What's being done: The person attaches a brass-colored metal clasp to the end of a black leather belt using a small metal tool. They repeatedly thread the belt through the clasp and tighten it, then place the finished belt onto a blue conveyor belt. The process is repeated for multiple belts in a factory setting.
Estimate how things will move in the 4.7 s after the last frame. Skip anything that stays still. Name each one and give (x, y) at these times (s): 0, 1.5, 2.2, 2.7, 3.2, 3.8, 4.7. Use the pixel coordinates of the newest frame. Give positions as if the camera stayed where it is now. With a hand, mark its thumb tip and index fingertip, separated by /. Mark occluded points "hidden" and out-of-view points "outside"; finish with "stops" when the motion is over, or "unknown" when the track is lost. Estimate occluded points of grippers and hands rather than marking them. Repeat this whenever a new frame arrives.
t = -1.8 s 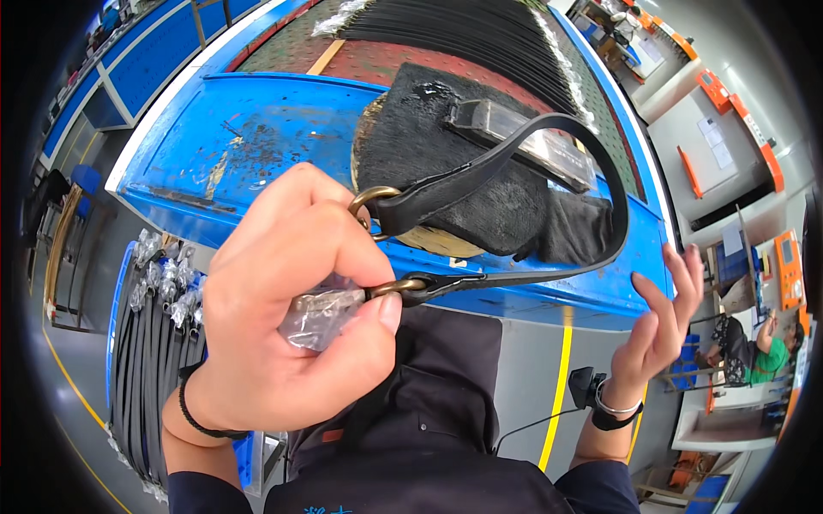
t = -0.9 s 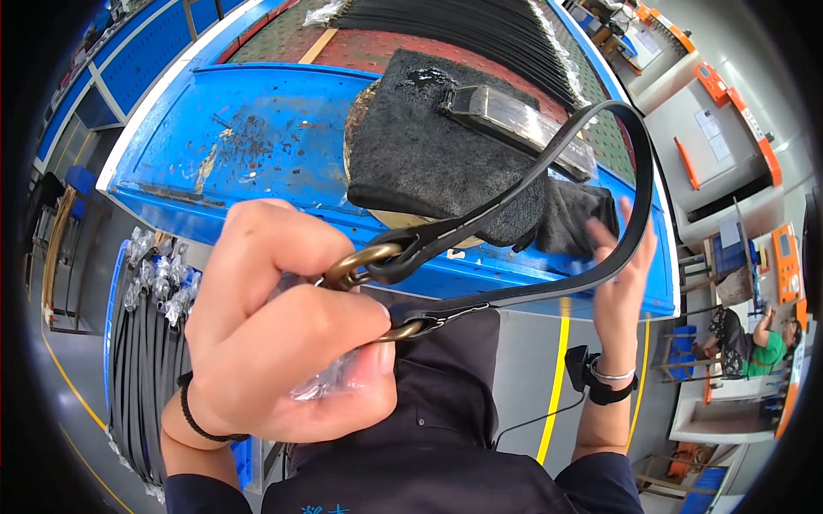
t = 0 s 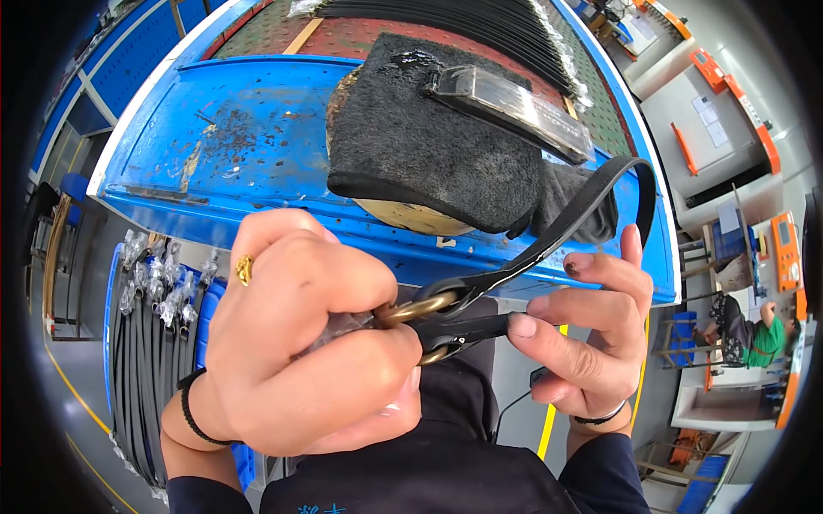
black leather strap with brass clasps: (637, 166) hidden hidden hidden outside (472, 11) (464, 25)
left hand: (377, 360)/(398, 349) (328, 262)/(359, 264) (607, 323)/(626, 278) (592, 322)/(630, 261) (195, 37)/(212, 11) (279, 11)/(280, 10) (293, 27)/(289, 24)
right hand: (512, 424)/(502, 333) (622, 248)/(619, 232) (628, 321)/(615, 290) (616, 289)/(600, 266) (674, 235)/(663, 243) (619, 123)/(624, 133) (575, 105)/(584, 109)

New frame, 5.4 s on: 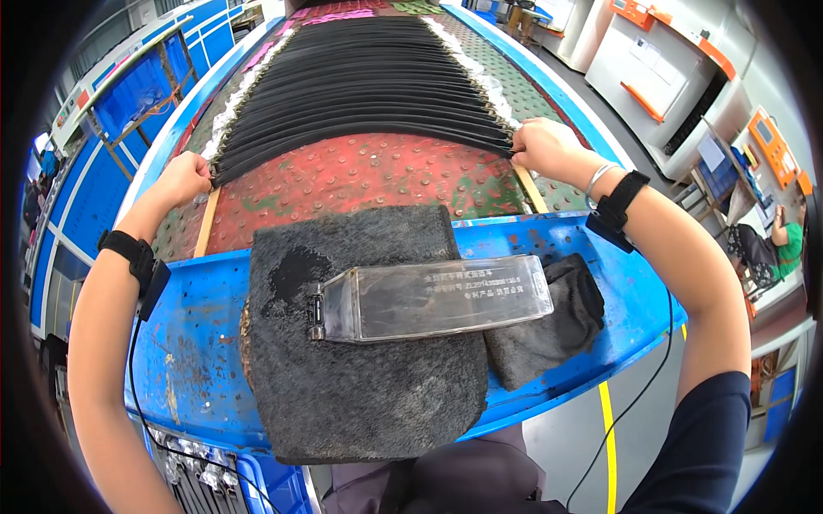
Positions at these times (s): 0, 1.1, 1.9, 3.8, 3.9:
left hand: (206, 188)/(200, 185) (218, 248)/(196, 258) unknown
right hand: (521, 162)/(527, 155) (621, 334)/(623, 313) (636, 326)/(632, 303) (640, 307)/(638, 281) (641, 307)/(641, 282)

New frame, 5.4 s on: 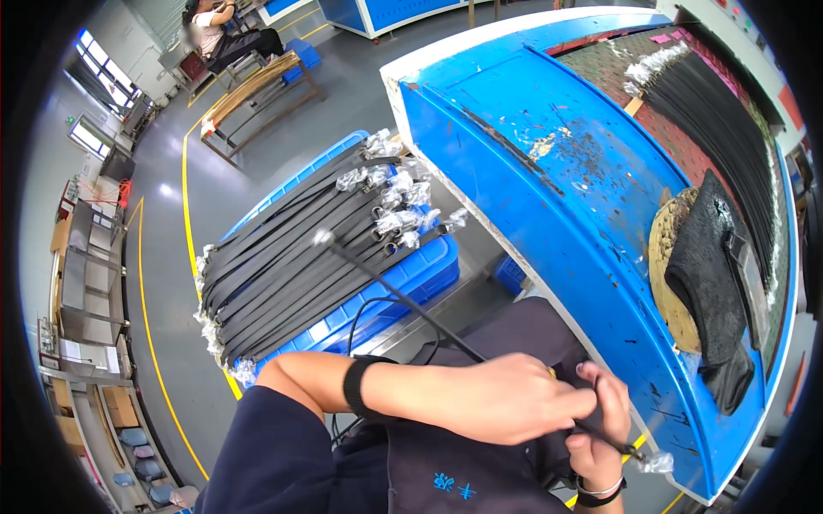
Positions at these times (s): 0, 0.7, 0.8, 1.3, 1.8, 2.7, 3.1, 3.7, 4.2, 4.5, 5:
black leather strap with brass clasps: (473, 353) (606, 447) (602, 458) (628, 450) (653, 445) (709, 425) (660, 467) (647, 465) (645, 459) (655, 416) (699, 423)
metal box-shaped roller tool: (746, 283) (746, 283) (746, 283) (746, 283) (746, 283) (766, 345) (688, 447) (682, 442) (682, 445) (686, 452) (721, 445)
left hand: (562, 424)/(567, 411) (535, 393)/(545, 379) (560, 421)/(571, 411) (558, 421)/(547, 404) (546, 405)/(552, 392) (576, 362)/(601, 362) (593, 399)/(612, 394) (597, 417)/(612, 406) (595, 408)/(608, 396) (613, 421)/(610, 401) (603, 405)/(605, 397)
right hand: (575, 440)/(604, 376) (707, 468)/(699, 449) (647, 437)/(643, 424) (562, 434)/(578, 419) (582, 435)/(591, 429) (776, 403)/(786, 369) (718, 484)/(739, 433) (710, 479)/(734, 429) (704, 489)/(734, 441) (715, 490)/(735, 440) unknown

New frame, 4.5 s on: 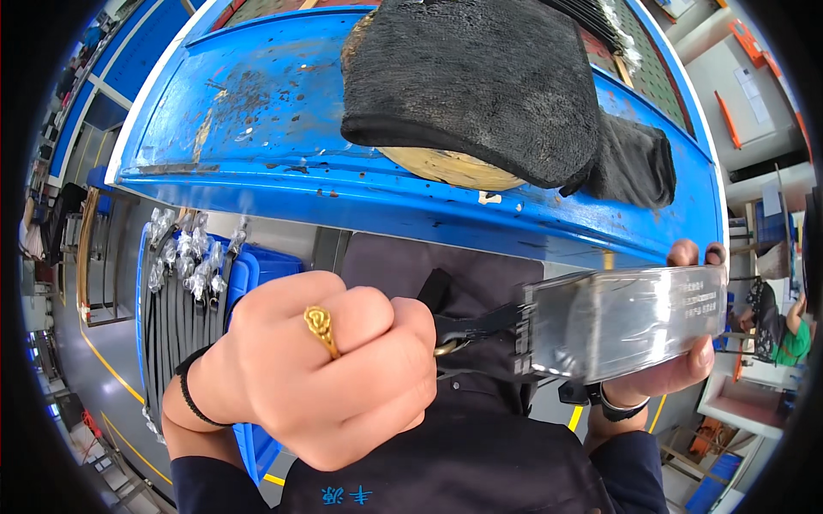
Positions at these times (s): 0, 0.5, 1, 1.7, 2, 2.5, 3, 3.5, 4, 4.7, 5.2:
black leather strap with brass clasps: (502, 321) (603, 284) (594, 295) (633, 270) (641, 273) (611, 282) (604, 310) (594, 363) (589, 349) (593, 360) (587, 360)
metal box-shaped roller tool: (620, 323) (682, 270) (544, 41) (544, 51) stops
left hand: (421, 374)/(388, 355) (390, 361)/(374, 356) (360, 360)/(357, 343) (420, 356)/(438, 336) (448, 366)/(451, 347) (457, 370)/(448, 356) (430, 370)/(430, 359) (371, 366)/(400, 351) (368, 369)/(399, 358) (372, 368)/(408, 360) (369, 367)/(406, 359)
right hand: (717, 345)/(702, 237) (749, 305)/(737, 216) (620, 75)/(602, 49) (654, 226)/(648, 201) (510, 432)/(506, 363) (537, 445)/(519, 357) (680, 315)/(654, 223) (563, 401)/(548, 325) (602, 405)/(570, 343) (534, 429)/(512, 350) (527, 425)/(507, 347)

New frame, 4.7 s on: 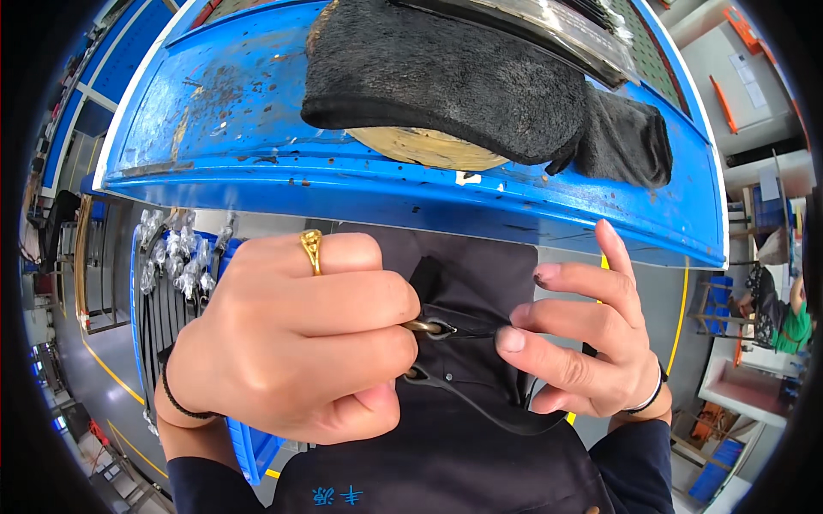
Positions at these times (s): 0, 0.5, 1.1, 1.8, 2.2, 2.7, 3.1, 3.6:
black leather strap with brass clasps: (585, 353) (579, 354) (590, 327) (582, 310) (623, 309) hidden hidden hidden
metal box-shaped roller tool: (527, 26) (527, 26) (527, 26) (527, 26) (527, 26) (527, 26) outside (808, 251)
left hand: (345, 364)/(381, 355) (342, 362)/(378, 354) (381, 372)/(357, 358) (438, 405)/(365, 367) (351, 382)/(320, 340) (74, 202)/(105, 193) (73, 215)/(91, 207) (229, 232)/(223, 185)
right hand: (522, 428)/(497, 343) (515, 423)/(493, 339) (654, 322)/(614, 230) (548, 447)/(520, 343) (677, 210)/(661, 154) (654, 137)/(656, 119) (605, 90)/(619, 35) unknown

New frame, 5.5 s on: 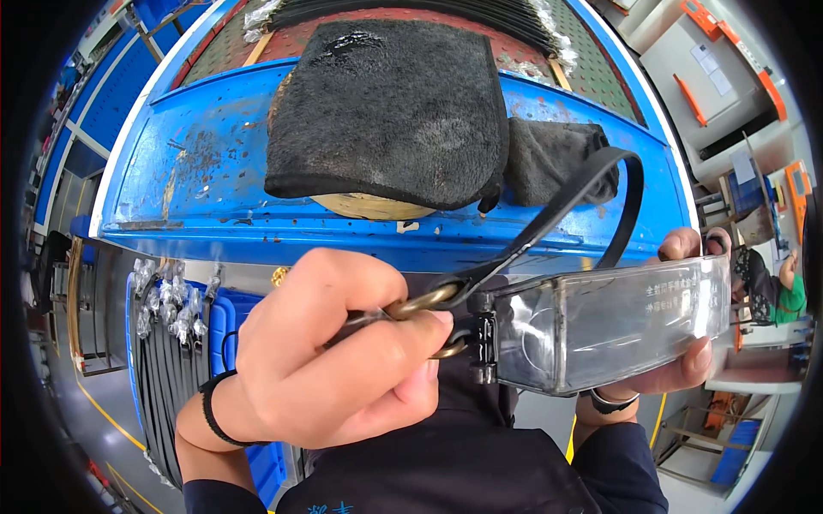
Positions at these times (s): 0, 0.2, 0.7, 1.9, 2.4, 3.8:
black leather strap with brass clasps: (630, 158) (635, 163) (627, 113) outside outside (594, 107)
metal box-shaped roller tool: (602, 326) (606, 320) (723, 295) (419, 56) stops
left hand: (401, 348)/(430, 324) (394, 348)/(423, 326) (354, 323)/(349, 299) (358, 312)/(338, 299) (385, 320)/(386, 316) (354, 378)/(323, 347)
right hand: (713, 346)/(707, 221) (710, 334)/(702, 215) (756, 336)/(758, 241) (490, 348)/(481, 291) (436, 407)/(427, 339) (489, 418)/(485, 337)

